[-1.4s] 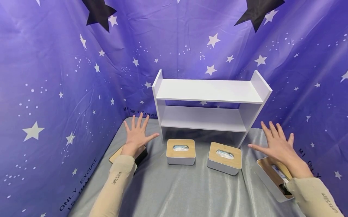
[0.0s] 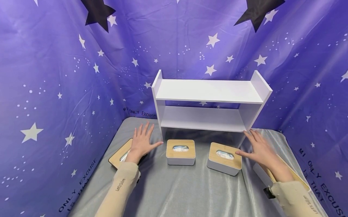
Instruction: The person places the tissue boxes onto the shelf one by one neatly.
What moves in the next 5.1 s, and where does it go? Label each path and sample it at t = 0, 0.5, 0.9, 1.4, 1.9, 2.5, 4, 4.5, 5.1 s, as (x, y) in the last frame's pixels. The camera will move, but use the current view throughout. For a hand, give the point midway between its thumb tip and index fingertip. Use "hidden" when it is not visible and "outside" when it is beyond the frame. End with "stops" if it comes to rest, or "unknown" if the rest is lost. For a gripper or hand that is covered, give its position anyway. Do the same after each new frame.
white tissue box with wooden lid: (181, 151) (181, 151) (181, 151) (181, 151) (181, 151) (181, 151) (181, 151) (181, 148) (182, 144)
left hand: (160, 133) (162, 137) (164, 139) (168, 143) (171, 146) (173, 149) (172, 152) (172, 149) (173, 145)
right hand: (244, 142) (242, 142) (235, 143) (224, 145) (214, 149) (204, 153) (195, 155) (196, 153) (200, 149)

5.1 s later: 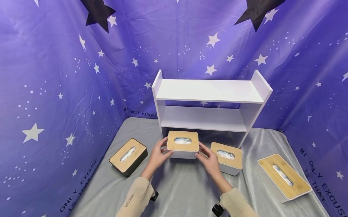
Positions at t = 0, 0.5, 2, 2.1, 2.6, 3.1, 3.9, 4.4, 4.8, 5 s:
white tissue box with wooden lid: (183, 143) (185, 139) (186, 117) (186, 116) (185, 115) stops
left hand: (173, 145) (174, 139) (175, 119) (175, 118) (175, 116) (174, 115) (174, 123) (174, 131) (180, 137) (184, 140)
right hand: (200, 149) (203, 144) (204, 121) (204, 120) (203, 118) (200, 119) (201, 127) (205, 134) (210, 138) (214, 140)

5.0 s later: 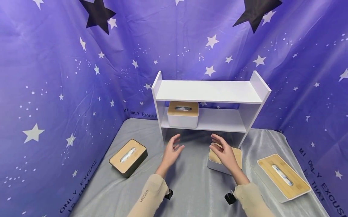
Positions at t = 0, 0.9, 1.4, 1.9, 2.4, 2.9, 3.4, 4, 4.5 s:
white tissue box with wooden lid: (225, 159) (225, 159) (224, 158) (225, 157) (225, 157) (225, 157) (225, 154) (224, 149) (225, 142)
left hand: (184, 141) (205, 149) (214, 152) (214, 154) (214, 156) (214, 157) (213, 154) (212, 149) (212, 142)
right hand: (214, 140) (236, 148) (243, 155) (243, 161) (241, 163) (242, 162) (242, 159) (244, 154) (246, 146)

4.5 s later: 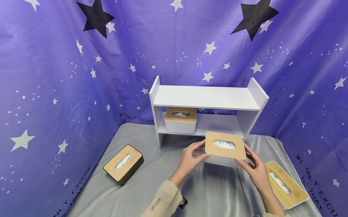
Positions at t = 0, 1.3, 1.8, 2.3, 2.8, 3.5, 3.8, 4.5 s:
white tissue box with wooden lid: (224, 148) (223, 135) (222, 131) (222, 129) (222, 127) (222, 125) (222, 123) (221, 121)
left hand: (210, 148) (210, 135) (210, 131) (210, 132) (211, 136) stops
right hand: (245, 152) (243, 139) (242, 134) (242, 136) (241, 136) (241, 136) (240, 135) (237, 134)

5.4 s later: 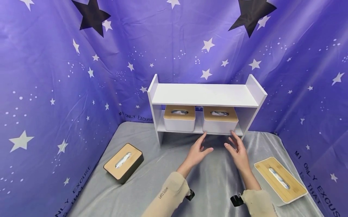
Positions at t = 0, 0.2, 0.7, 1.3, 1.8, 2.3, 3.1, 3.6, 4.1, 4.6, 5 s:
left hand: (212, 141) (213, 142) (210, 145) (206, 148) (201, 153) (185, 154) (147, 148) (122, 152) (105, 164) (104, 171) (107, 171)
right hand: (232, 138) (230, 140) (225, 144) (217, 149) (211, 156) (207, 160) (205, 163) (205, 165) stops

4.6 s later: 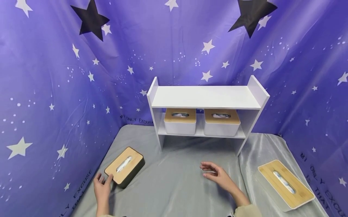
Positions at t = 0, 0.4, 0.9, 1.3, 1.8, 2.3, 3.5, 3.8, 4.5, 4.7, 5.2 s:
dark tissue box with wooden lid: (125, 166) (125, 167) (126, 166) (128, 166) (130, 166) (134, 166) (146, 171) (146, 171) (154, 168) (156, 166) (163, 162)
left hand: (104, 175) (108, 175) (108, 173) (109, 172) (112, 169) (117, 168) (132, 168) (133, 174) (141, 173) (143, 171) (150, 166)
right hand: (205, 169) (204, 169) (200, 169) (193, 169) (184, 166) (179, 167) (165, 178) (164, 178) (171, 174) (174, 172) (181, 168)

